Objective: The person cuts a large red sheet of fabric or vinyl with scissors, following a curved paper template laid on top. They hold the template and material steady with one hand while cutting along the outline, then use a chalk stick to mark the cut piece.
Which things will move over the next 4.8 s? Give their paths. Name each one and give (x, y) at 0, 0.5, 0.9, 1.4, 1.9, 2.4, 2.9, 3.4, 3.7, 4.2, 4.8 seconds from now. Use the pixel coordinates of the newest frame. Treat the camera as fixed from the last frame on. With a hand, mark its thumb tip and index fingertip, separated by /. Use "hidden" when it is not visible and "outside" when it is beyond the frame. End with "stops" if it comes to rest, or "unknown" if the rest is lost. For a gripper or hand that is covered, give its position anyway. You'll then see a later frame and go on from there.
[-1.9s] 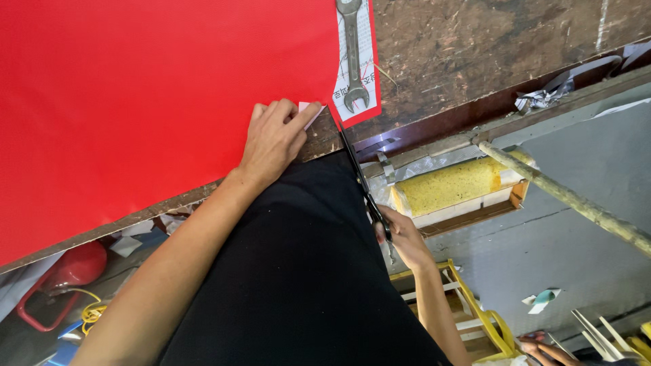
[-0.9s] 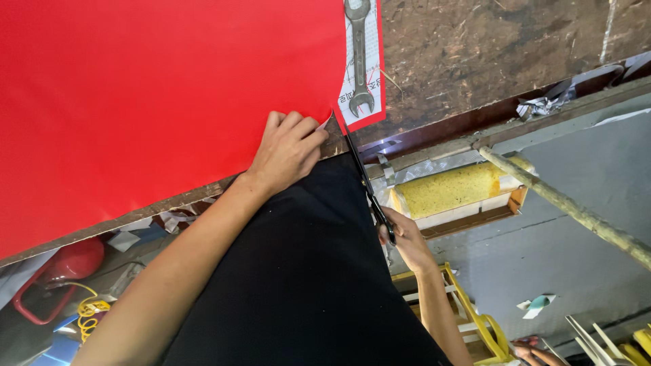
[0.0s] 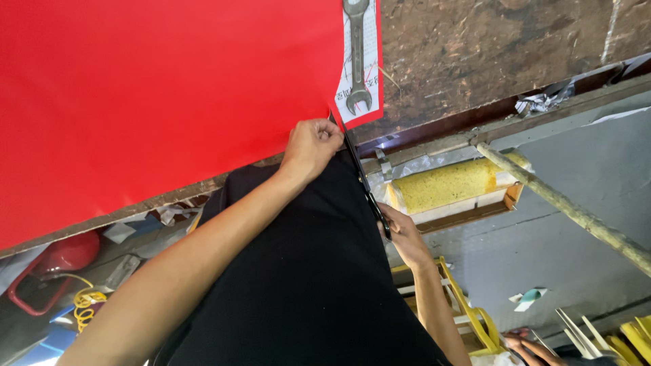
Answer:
black-handled scissors: (362, 177) (361, 174) (361, 170) (361, 170) (357, 171) (330, 177) (318, 171) (320, 170) (321, 169) stops
large red vinyl sheet: (155, 102) (154, 102) (152, 100) (151, 101) (149, 81) (130, 61) (141, 69) (145, 76) (141, 73) (143, 70) (146, 69)
left hand: (339, 135)/(338, 141) (339, 138)/(337, 143) (338, 137)/(336, 144) (337, 138)/(336, 143) (324, 136)/(318, 140) (307, 118)/(301, 115) (305, 122)/(300, 120) (304, 125)/(299, 122) stops
right hand: (373, 223)/(372, 202) (372, 222)/(369, 201) (372, 217)/(369, 193) (370, 213)/(368, 191) (368, 218)/(366, 199) (323, 216)/(321, 199) (301, 212)/(301, 195) (303, 211)/(304, 195) (306, 212)/(308, 195) stops

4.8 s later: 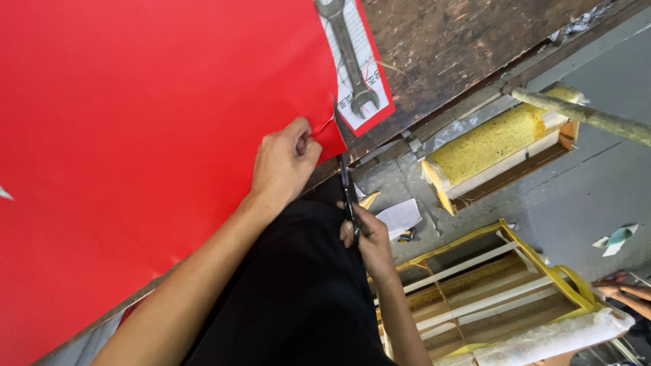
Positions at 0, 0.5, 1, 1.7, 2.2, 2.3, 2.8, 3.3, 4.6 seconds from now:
black-handled scissors: (345, 173) (345, 165) (345, 162) (348, 146) (351, 134) (351, 131) (354, 123) (351, 116) (351, 96)
large red vinyl sheet: (148, 140) (142, 144) (141, 143) (138, 138) (134, 139) (138, 141) (133, 137) (120, 123) (137, 120)
left hand: (311, 144)/(305, 142) (311, 144)/(305, 142) (312, 146)/(305, 146) (312, 145)/(306, 144) (314, 146)/(306, 146) (314, 146)/(306, 146) (313, 146)/(305, 146) (311, 144)/(305, 145) (277, 10)/outside
right hand: (344, 223)/(340, 204) (344, 215)/(339, 198) (343, 213)/(339, 195) (354, 200)/(348, 182) (361, 189)/(354, 172) (362, 187)/(355, 171) (368, 178)/(360, 160) (369, 173)/(361, 154) (364, 153)/(357, 137)

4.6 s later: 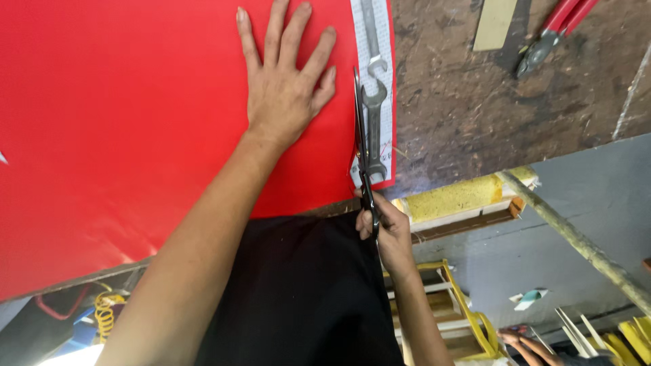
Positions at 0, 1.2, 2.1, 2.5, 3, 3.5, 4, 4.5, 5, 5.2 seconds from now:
black-handled scissors: (363, 156) (369, 117) (369, 92) (366, 79) (369, 68) (374, 49) (377, 35) (381, 15) outside outside
large red vinyl sheet: (171, 132) (171, 125) (167, 114) (151, 101) (143, 90) (147, 85) (144, 83) (137, 72) stops
left hand: (326, 71)/(326, 37) (330, 74)/(327, 39) (338, 77)/(333, 40) (337, 77)/(333, 40) (337, 82)/(333, 45) (337, 85)/(333, 50) (336, 88)/(333, 55) stops
right hand: (361, 210)/(357, 190) (372, 179)/(368, 159) (375, 158)/(371, 138) (374, 147)/(370, 127) (384, 137)/(377, 117) (395, 122)/(387, 101) (406, 107)/(398, 86) (416, 93)/(409, 66) (428, 68)/(416, 44) (436, 55)/(424, 31)

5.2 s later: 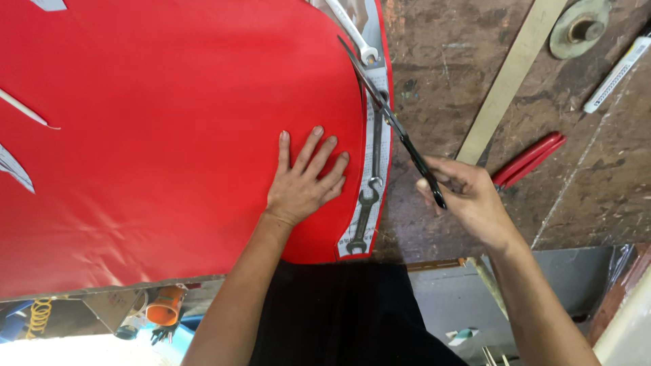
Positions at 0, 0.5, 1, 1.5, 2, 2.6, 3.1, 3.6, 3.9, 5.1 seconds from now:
black-handled scissors: (393, 122) (406, 110) (412, 94) (412, 79) (416, 65) (402, 46) (391, 100) (378, 167) (318, 129) (300, 93)
large red vinyl sheet: (181, 140) (174, 139) (174, 140) (178, 142) (177, 138) (172, 123) (155, 120) (105, 118) (82, 134) (84, 112)
left hand: (342, 178)/(345, 155) (344, 180)/(346, 155) (346, 184)/(347, 157) (348, 188)/(349, 156) (348, 189)/(349, 157) (353, 188)/(346, 157) (363, 193)/(346, 141) (270, 149)/(265, 137) (199, 103)/(155, 53) (273, 36)/(260, 1)
right hand: (419, 187)/(413, 162) (441, 172)/(433, 146) (452, 153)/(448, 132) (463, 138)/(459, 117) (481, 117)/(468, 93) (465, 91)/(453, 61) (426, 157)/(424, 140) (386, 221)/(377, 203) (322, 184)/(316, 167) (290, 156)/(293, 137)

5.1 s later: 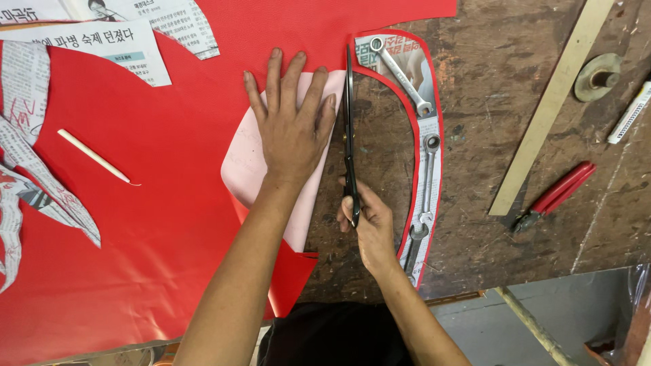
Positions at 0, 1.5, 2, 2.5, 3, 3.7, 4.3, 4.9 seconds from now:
black-handled scissors: (349, 142) (354, 162) (352, 142) (351, 138) (350, 130) (343, 187) stops
large red vinyl sheet: (171, 173) (140, 202) (148, 189) (148, 192) (147, 187) (145, 168) (139, 153) (140, 147)
left hand: (331, 98)/(322, 72) (312, 78)/(306, 63) (311, 87)/(307, 73) (312, 90)/(309, 76) (312, 91)/(309, 78) (317, 82)/(331, 51) (339, 28)/(333, 25) (333, 25)/(329, 31)
right hand: (344, 199)/(341, 181) (360, 214)/(350, 199) (355, 197)/(346, 181) (351, 194)/(344, 179) (349, 184)/(342, 170) (350, 241)/(349, 221) stops

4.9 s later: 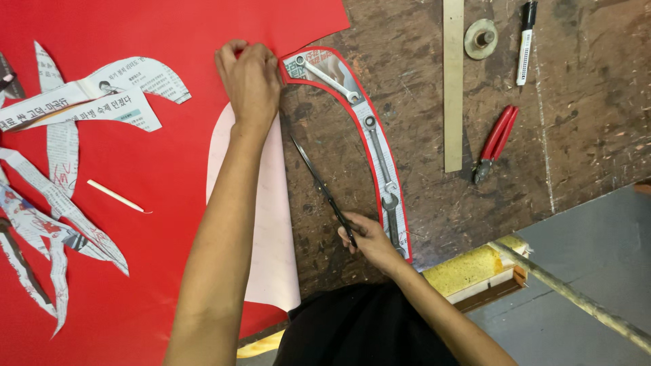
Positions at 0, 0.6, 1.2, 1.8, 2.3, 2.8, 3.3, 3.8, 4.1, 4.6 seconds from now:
black-handled scissors: (323, 189) (329, 165) (326, 164) (326, 165) (325, 167) (326, 167) (325, 165) (324, 167) (324, 166) (365, 189)
large red vinyl sheet: (146, 178) (146, 179) (145, 174) (145, 175) (132, 176) (145, 178) (144, 176) (143, 172) (138, 173) (148, 195)
left hand: (272, 58)/(270, 63) (276, 57)/(276, 51) (280, 61)/(275, 32) (265, 60)/(265, 60) (242, 56)/(234, 56) (278, 75)/(285, 50) (272, 70)/(279, 57) (263, 64)/(266, 64) (268, 73)/(260, 79) (190, 169)/(187, 171)
right hand: (340, 229)/(335, 215) (341, 208)/(335, 197) (340, 206)/(333, 197) (339, 206)/(332, 197) (338, 206)/(330, 198) (340, 206)/(332, 198) (339, 205)/(331, 198) (338, 206)/(330, 199) (338, 206)/(330, 199) (377, 226)/(368, 210)

